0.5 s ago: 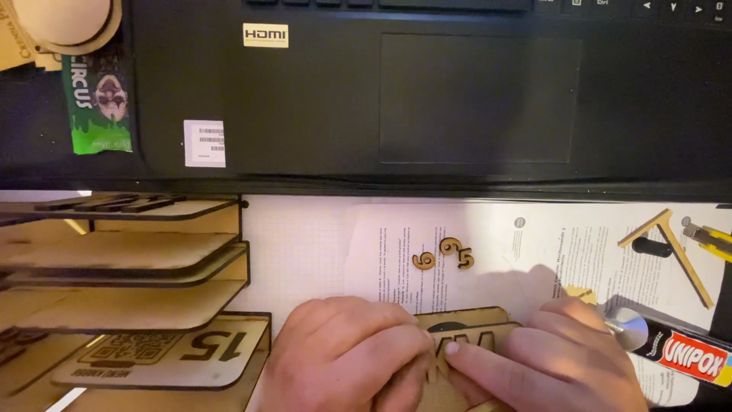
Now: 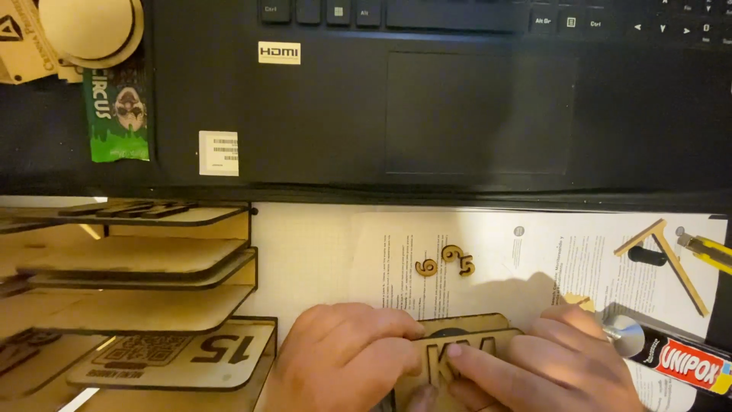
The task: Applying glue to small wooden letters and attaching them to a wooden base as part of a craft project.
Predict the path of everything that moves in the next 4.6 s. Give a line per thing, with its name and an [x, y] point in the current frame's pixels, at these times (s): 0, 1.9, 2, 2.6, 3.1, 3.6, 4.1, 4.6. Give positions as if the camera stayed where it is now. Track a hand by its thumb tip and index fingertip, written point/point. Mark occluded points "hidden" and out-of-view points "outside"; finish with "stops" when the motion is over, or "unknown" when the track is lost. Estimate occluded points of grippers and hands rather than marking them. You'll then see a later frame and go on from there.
small wooden number 6: [426, 268] [426, 268] [426, 268] [426, 268] hidden hidden hidden outside
thin wooden glue stick: hidden hidden [590, 383] outside outside [699, 352] [698, 355] [661, 341]
left hand: [422, 373]/[418, 366] [427, 400]/[437, 397] outside/[441, 405] outside/[433, 410] [478, 312]/[438, 315] [434, 287]/[421, 282] [448, 306]/[468, 275] outside

